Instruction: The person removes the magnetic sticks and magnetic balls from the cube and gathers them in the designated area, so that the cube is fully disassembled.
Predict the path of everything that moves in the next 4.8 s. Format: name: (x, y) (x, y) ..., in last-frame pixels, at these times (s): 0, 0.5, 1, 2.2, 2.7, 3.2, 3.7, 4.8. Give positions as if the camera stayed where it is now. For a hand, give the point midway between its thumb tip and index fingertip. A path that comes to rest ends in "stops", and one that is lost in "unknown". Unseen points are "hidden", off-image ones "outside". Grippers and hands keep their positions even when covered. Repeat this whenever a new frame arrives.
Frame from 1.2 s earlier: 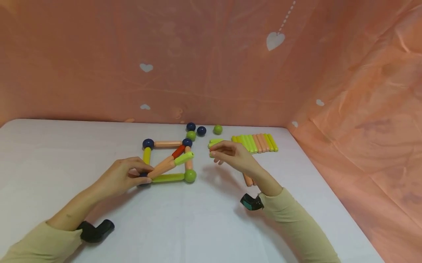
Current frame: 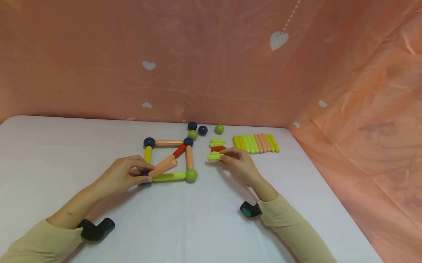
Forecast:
long peach magnetic stick: (165, 168) (165, 168) (165, 168) (173, 170) (205, 165) (245, 160) (265, 163) hidden
right hand: (217, 156) (222, 156) (213, 156) (177, 168) (208, 164) (247, 159) (267, 163) unknown

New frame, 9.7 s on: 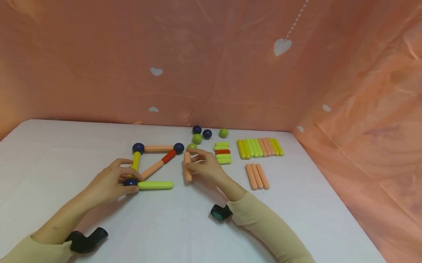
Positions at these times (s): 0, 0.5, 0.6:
long peach magnetic stick: (188, 167) (209, 166) hidden
right hand: (183, 158) (205, 158) unknown

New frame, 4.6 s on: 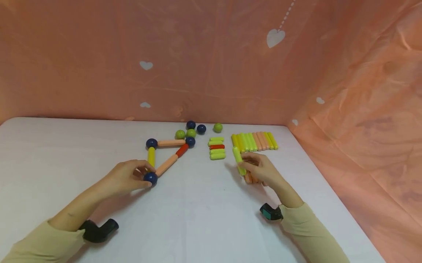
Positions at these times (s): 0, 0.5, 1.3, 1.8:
long lime magnetic stick: (239, 161) (265, 166) (268, 174) hidden
left hand: (151, 181) (152, 183) (148, 161) unknown
right hand: (237, 161) (261, 164) (258, 159) unknown

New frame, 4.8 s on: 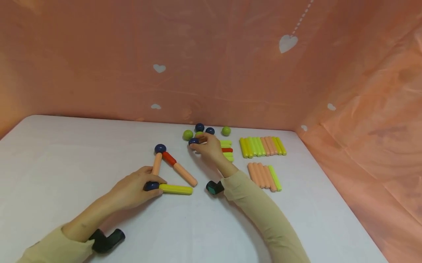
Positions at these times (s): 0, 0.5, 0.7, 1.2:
right hand: (190, 142) (190, 143) (182, 157) unknown

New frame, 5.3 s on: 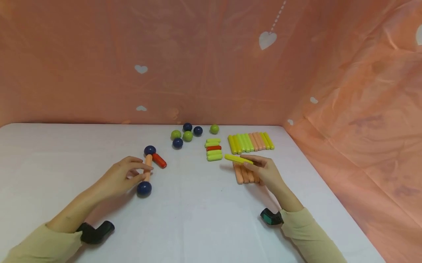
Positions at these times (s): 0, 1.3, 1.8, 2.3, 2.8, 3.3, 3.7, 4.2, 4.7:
long yellow magnetic stick: (239, 159) (270, 166) (270, 170) stops
dark blue magnetic ball: (150, 150) (139, 154) (134, 167) (135, 173) (137, 175) stops
dark blue magnetic ball: (144, 189) (160, 184) (172, 181) (181, 173) (183, 173) (186, 173) (187, 171) (188, 169) (191, 146)
long peach magnetic stick: (148, 168) (150, 171) (153, 173) (159, 174) (161, 175) stops
short red magnetic stick: (159, 161) (154, 157) (152, 162) (151, 163) (152, 165) (155, 165) (154, 165) (151, 165) (150, 164)
right hand: (240, 161) (273, 167) (264, 161) (236, 156) (212, 160) (186, 171) (175, 176) (175, 172) (185, 146)

